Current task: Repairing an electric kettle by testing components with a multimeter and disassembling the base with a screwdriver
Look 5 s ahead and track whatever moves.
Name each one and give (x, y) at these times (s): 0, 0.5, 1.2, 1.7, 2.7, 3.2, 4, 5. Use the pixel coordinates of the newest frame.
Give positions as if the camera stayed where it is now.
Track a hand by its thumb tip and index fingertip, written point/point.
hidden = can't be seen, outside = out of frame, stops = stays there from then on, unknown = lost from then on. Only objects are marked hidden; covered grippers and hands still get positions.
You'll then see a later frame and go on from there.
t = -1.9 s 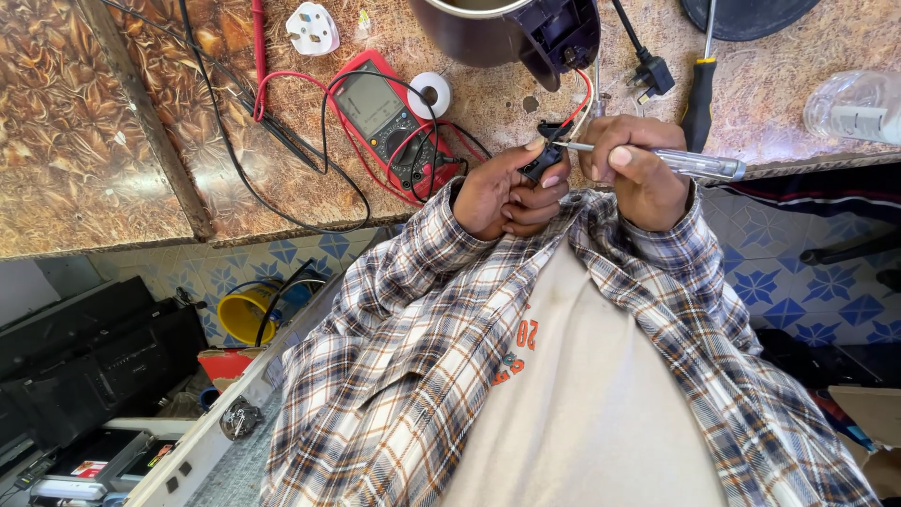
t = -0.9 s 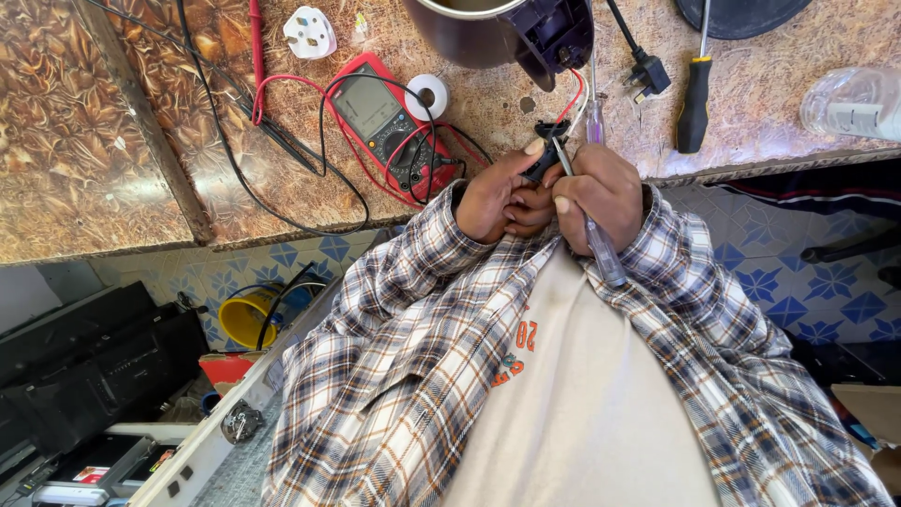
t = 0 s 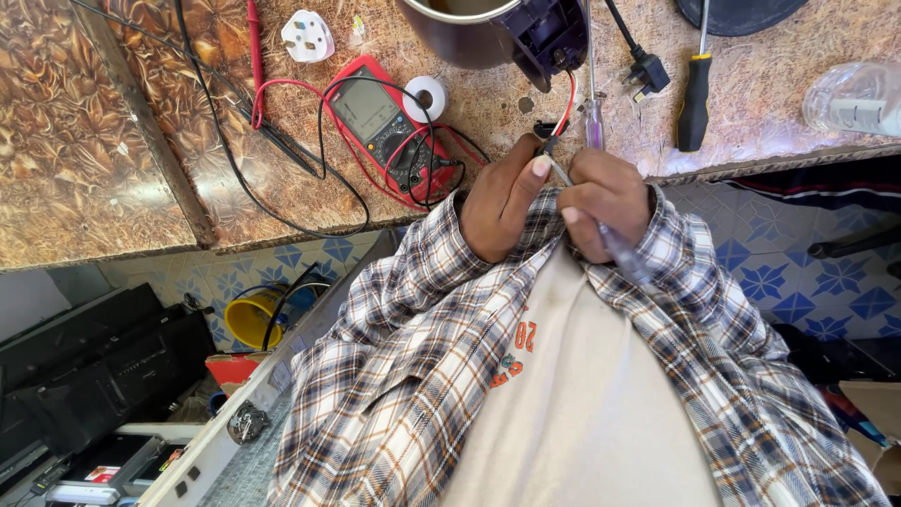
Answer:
clear-handled tester screwdriver: (602, 227) (578, 236) (657, 176) (645, 113) (638, 117) (645, 133) (636, 150) (623, 162)
black kettle switch with wires: (545, 152) (547, 152) (527, 155) stops
left hand: (536, 156)/(552, 165) (540, 155)/(557, 165) (511, 142)/(527, 184) (508, 139)/(509, 178) (519, 149)/(522, 181) (520, 144)/(526, 178) (522, 138)/(531, 176) (508, 135)/(519, 172)
right hand: (574, 209)/(562, 209) (554, 216)/(550, 206) (615, 164)/(611, 145) (585, 118)/(590, 118) (572, 117)/(578, 133) (583, 114)/(600, 129) (578, 118)/(580, 135) (575, 124)/(570, 143)

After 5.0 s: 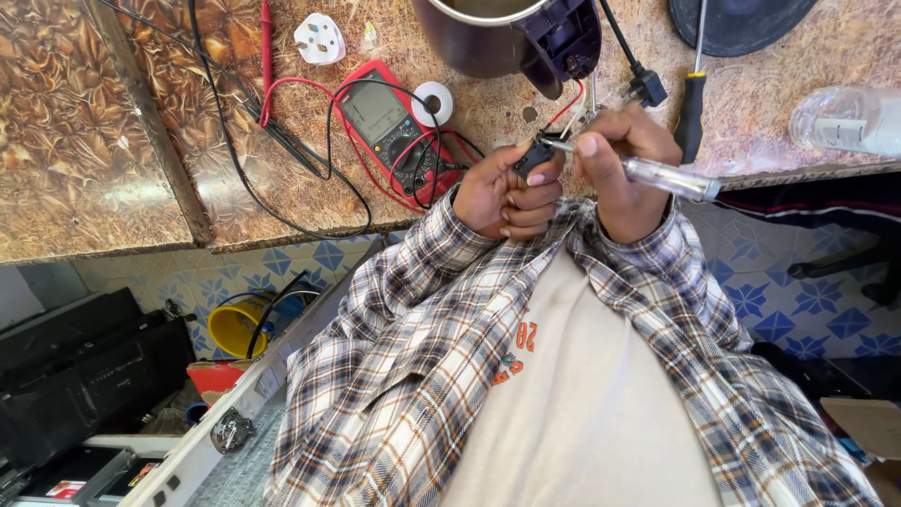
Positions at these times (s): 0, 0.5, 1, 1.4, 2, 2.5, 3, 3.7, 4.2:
clear-handled tester screwdriver: (636, 168) (627, 183) (587, 210) (576, 217) (664, 201) (645, 217) (631, 227) (695, 192) (629, 163)
black kettle switch with wires: (535, 156) (538, 155) (538, 156) (540, 153) (556, 154) (553, 165) (553, 169) (556, 173) (564, 167)
left hand: (522, 140)/(532, 176) (525, 141)/(535, 177) (523, 138)/(532, 179) (528, 127)/(514, 185) (549, 165)/(557, 178) (562, 179)/(548, 159) (565, 181)/(551, 155) (565, 187)/(551, 161) (572, 184)/(556, 164)
right hand: (592, 129)/(584, 149) (581, 148)/(573, 160) (554, 178)/(555, 178) (546, 181)/(549, 180) (629, 168)/(622, 169) (606, 184)/(605, 188) (593, 190)/(591, 192) (660, 159)/(644, 170) (590, 137)/(590, 164)

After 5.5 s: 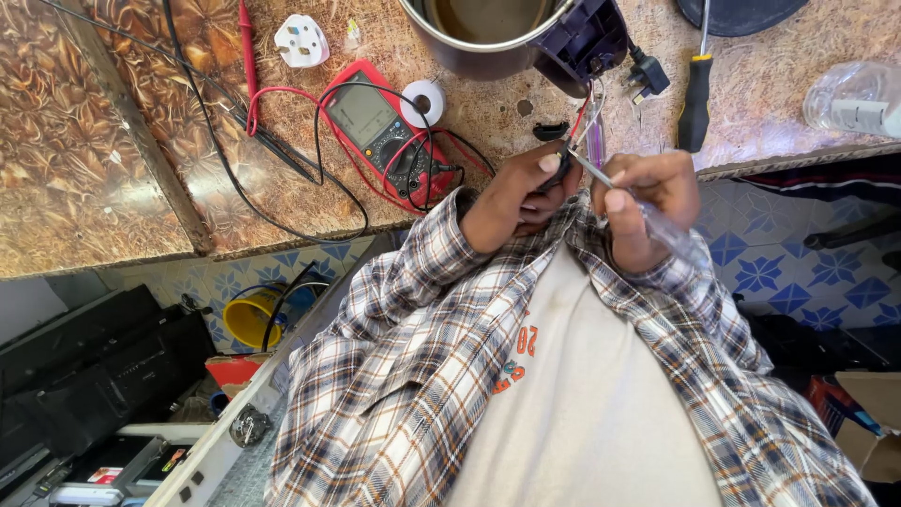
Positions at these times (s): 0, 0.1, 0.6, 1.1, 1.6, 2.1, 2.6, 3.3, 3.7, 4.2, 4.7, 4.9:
clear-handled tester screwdriver: (643, 210) (643, 193) (657, 169) (653, 170) (635, 200) (608, 225) (621, 220) (628, 208) (604, 223) (632, 201) (662, 167) (664, 165)
left hand: (554, 157)/(573, 189) (544, 152)/(559, 190) (536, 148)/(541, 187) (544, 160)/(547, 191) (539, 148)/(548, 187) (536, 147)/(546, 186) (540, 139)/(551, 186) (536, 140)/(552, 179) (540, 140)/(553, 182) (539, 141)/(546, 183) (548, 149)/(545, 186) (547, 148)/(546, 186)
right hand: (611, 189)/(618, 178) (613, 178)/(618, 167) (619, 148)/(620, 152) (599, 143)/(608, 161) (600, 157)/(588, 168) (574, 199)/(565, 200) (591, 197)/(574, 199) (597, 187)/(576, 191) (576, 206)/(565, 199) (603, 174)/(592, 178) (602, 144)/(615, 135) (607, 142)/(612, 130)

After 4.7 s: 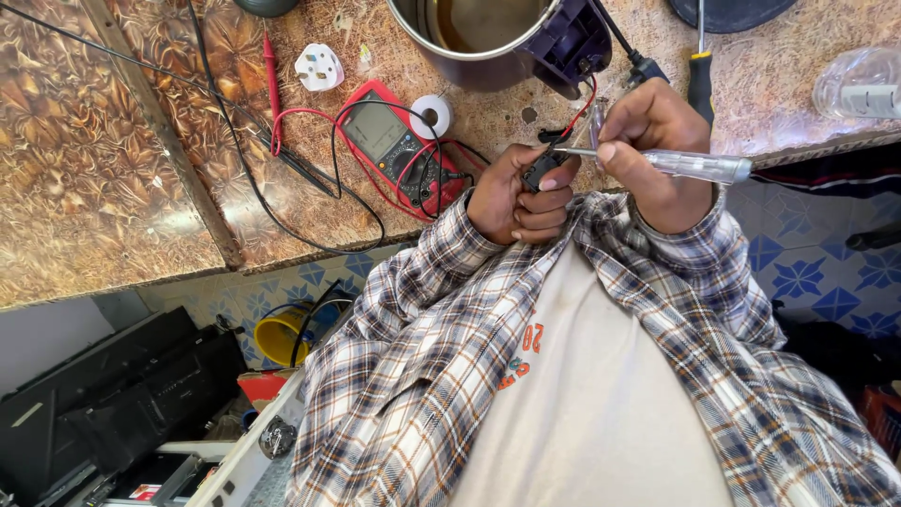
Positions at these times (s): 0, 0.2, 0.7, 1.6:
clear-handled tester screwdriver: (659, 161) (660, 158) (653, 160) (628, 188)
right hand: (598, 143)/(611, 134) (602, 139)/(608, 129) (608, 133)/(605, 129) (594, 160)/(579, 154)

